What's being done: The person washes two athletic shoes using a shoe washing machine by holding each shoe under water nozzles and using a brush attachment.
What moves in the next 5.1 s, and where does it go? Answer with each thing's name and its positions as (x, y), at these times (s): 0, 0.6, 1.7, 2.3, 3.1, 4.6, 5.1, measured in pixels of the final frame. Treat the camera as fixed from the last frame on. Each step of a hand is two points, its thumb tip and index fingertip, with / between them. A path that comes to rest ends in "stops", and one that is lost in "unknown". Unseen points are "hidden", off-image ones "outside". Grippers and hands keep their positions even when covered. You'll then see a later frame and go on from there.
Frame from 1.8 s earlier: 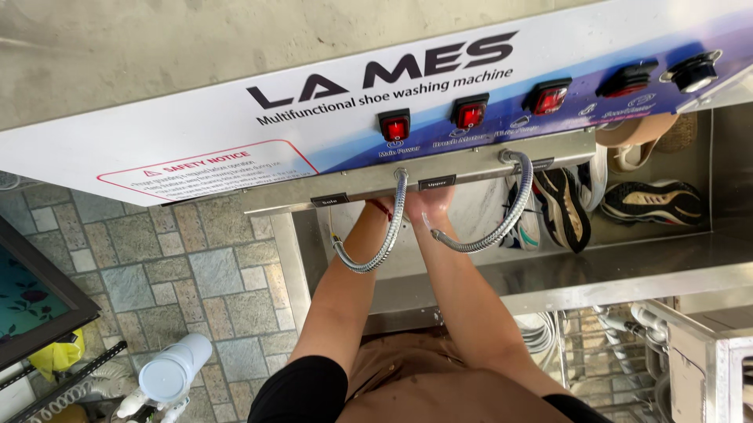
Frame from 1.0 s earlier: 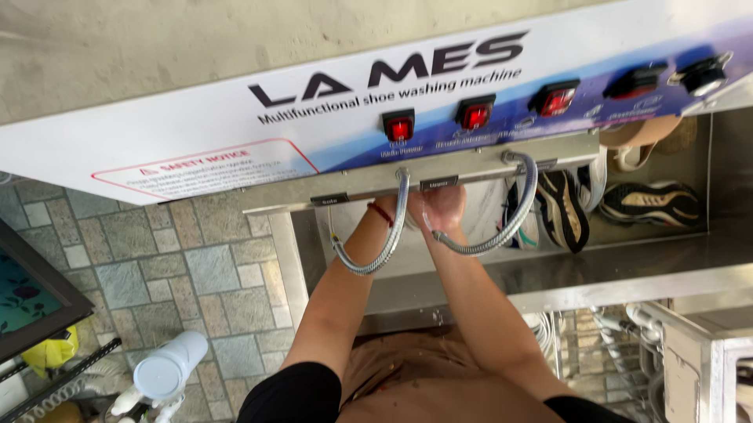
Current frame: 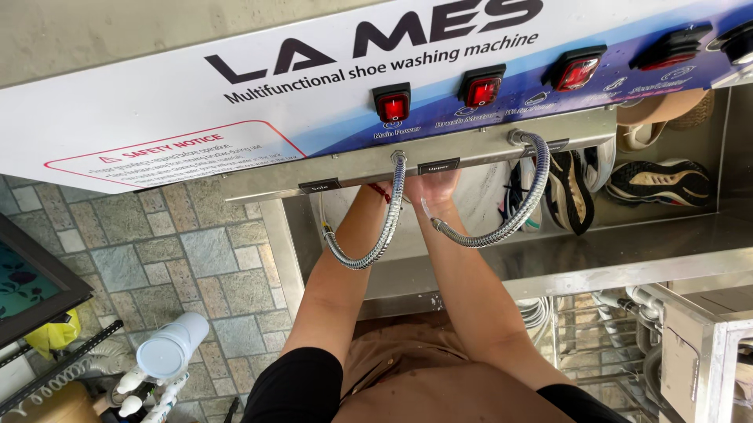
white lace-up sneaker: (407, 194) (433, 177) (411, 179) (431, 180) (412, 187) (429, 192) (424, 184)
left hand: (374, 135)/(389, 130) (409, 153)/(426, 152) (400, 137)/(416, 137) (397, 156)/(422, 154) (402, 143)/(419, 141) (413, 173)/(438, 169) (415, 158)/(438, 160)
right hand: (462, 141)/(434, 119) (485, 166)/(427, 147) (471, 144)/(446, 126) (486, 183)/(419, 169) (474, 143)/(441, 133) (491, 208)/(432, 178) (487, 172)/(434, 153)

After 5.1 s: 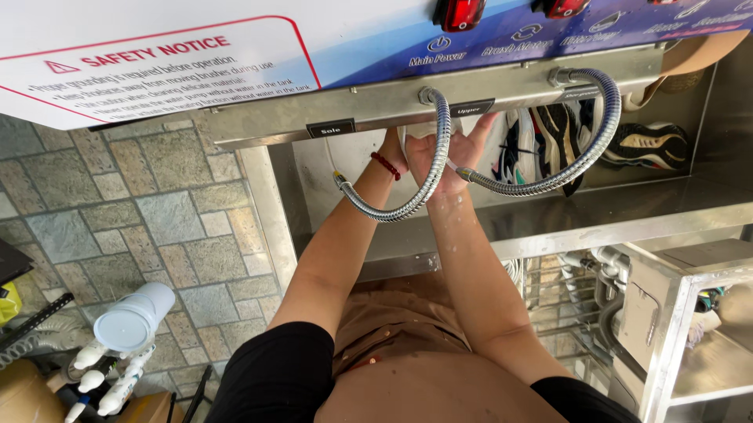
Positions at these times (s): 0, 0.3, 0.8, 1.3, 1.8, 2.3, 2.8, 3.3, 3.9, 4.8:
white lace-up sneaker: (421, 132) (427, 141) (445, 138) (453, 150) (457, 154) (443, 160) (429, 153) (432, 151) (420, 159) (422, 161)
left hand: (408, 105)/(432, 107) (404, 111)/(441, 115) (369, 90)/(392, 82) (392, 95)/(410, 91) (394, 93)/(415, 93) (386, 105)/(420, 102) (388, 95)/(412, 92) (393, 95)/(400, 94) (400, 124)/(399, 105) (403, 138)/(403, 107)
right hand: (497, 111)/(439, 90) (495, 143)/(459, 128) (429, 142)/(421, 132) (412, 164)/(416, 152) (419, 162)/(418, 155) (446, 197)/(442, 154) (477, 146)/(449, 125) (434, 147)/(434, 125) (442, 138)/(439, 141) (447, 142)/(432, 139)

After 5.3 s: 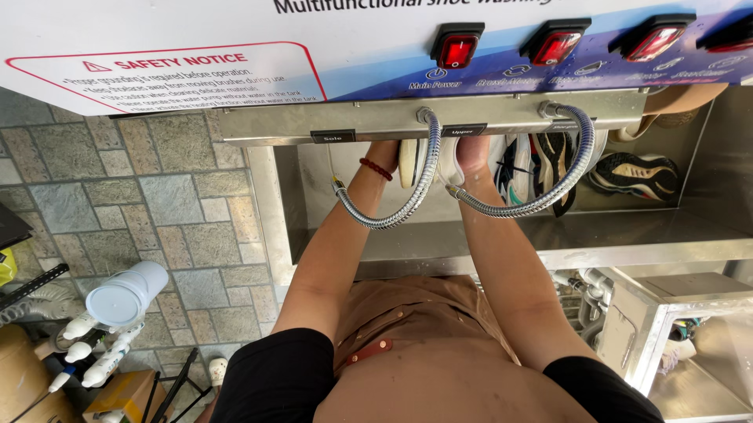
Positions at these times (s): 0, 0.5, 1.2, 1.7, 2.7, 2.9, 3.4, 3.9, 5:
white lace-up sneaker: (428, 160) (426, 166) (421, 201) (405, 283) (411, 324) (425, 290) (419, 189) (424, 169) (434, 178)
left hand: (407, 117)/(413, 110) (409, 142)/(412, 123) (401, 204)/(408, 159) (373, 314)/(385, 221) (411, 370)/(421, 270) (431, 311)/(421, 226) (425, 157)/(420, 135) (425, 119)/(421, 106) (421, 130)/(431, 123)
right hand: (484, 107)/(456, 97) (453, 155)/(439, 131) (424, 234)/(419, 205) (407, 313)/(411, 275) (451, 333)/(424, 279) (465, 299)/(434, 260) (437, 214)/(423, 185) (448, 172)/(435, 145) (456, 169)/(444, 152)

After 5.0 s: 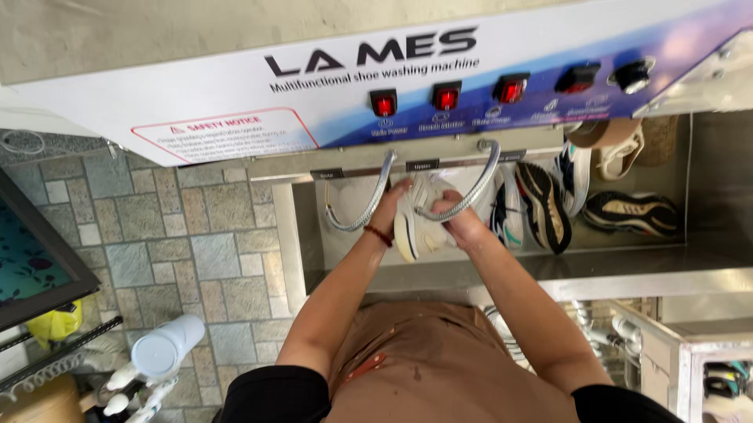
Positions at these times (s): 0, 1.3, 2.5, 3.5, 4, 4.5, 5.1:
white lace-up sneaker: (420, 219) (392, 232) (369, 287) (443, 240) (440, 218) (443, 232) (445, 240)
left hand: (406, 181)/(417, 176) (391, 207)/(415, 224) (294, 240)/(324, 234) (402, 175)/(416, 165) (394, 153)/(398, 142) (419, 157)/(415, 170) (440, 189)/(442, 176)
right hand: (434, 209)/(426, 197) (431, 201)/(429, 202) (440, 319)/(431, 291) (483, 267)/(446, 257) (483, 227)/(444, 218) (475, 240)/(437, 227) (473, 252)/(436, 230)

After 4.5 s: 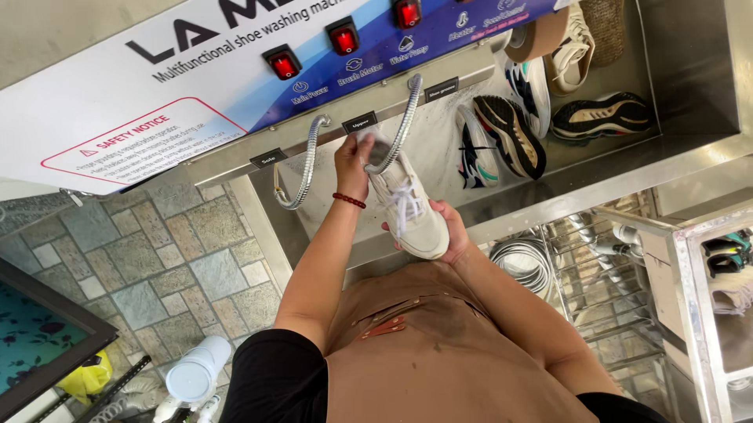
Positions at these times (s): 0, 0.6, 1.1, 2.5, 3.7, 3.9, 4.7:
white lace-up sneaker: (406, 200) (407, 206) (391, 190) (395, 193) (399, 202) (404, 204) (383, 164)
left hand: (368, 134)/(370, 147) (389, 159)/(387, 146) (364, 142)/(370, 141) (349, 142)/(352, 133) (355, 144)/(362, 138) (360, 147)/(375, 139) (359, 141)/(364, 145)
right hand: (432, 200)/(395, 196) (436, 212)/(398, 200) (411, 184)/(377, 181) (414, 192)/(379, 187) (417, 203)/(382, 199) (429, 215)/(400, 206) (380, 187)/(393, 148)

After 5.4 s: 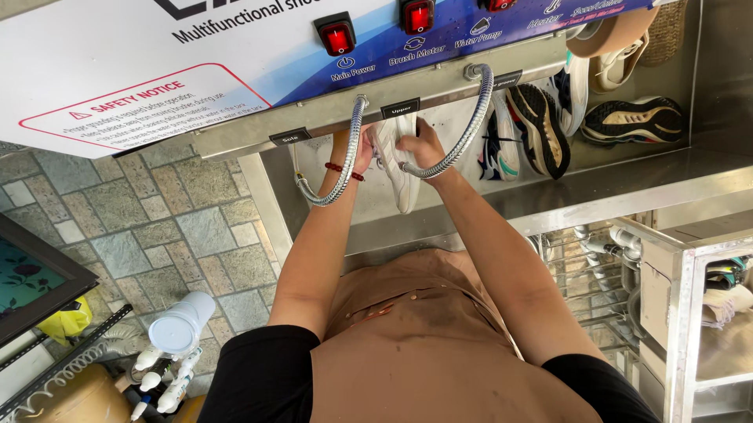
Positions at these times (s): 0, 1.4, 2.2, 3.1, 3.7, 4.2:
white lace-up sneaker: (398, 157) (396, 159) (402, 124) (428, 191) (397, 139) (391, 130)
left hand: (367, 114)/(361, 108) (375, 123)/(372, 113) (382, 142)/(379, 139) (409, 263)/(413, 239) (375, 150)/(378, 119) (386, 126)/(381, 109)
right hand: (402, 143)/(396, 121) (399, 149)/(399, 129) (391, 138)/(411, 94) (446, 243)/(458, 183) (426, 128)/(411, 106) (415, 87)/(406, 83)

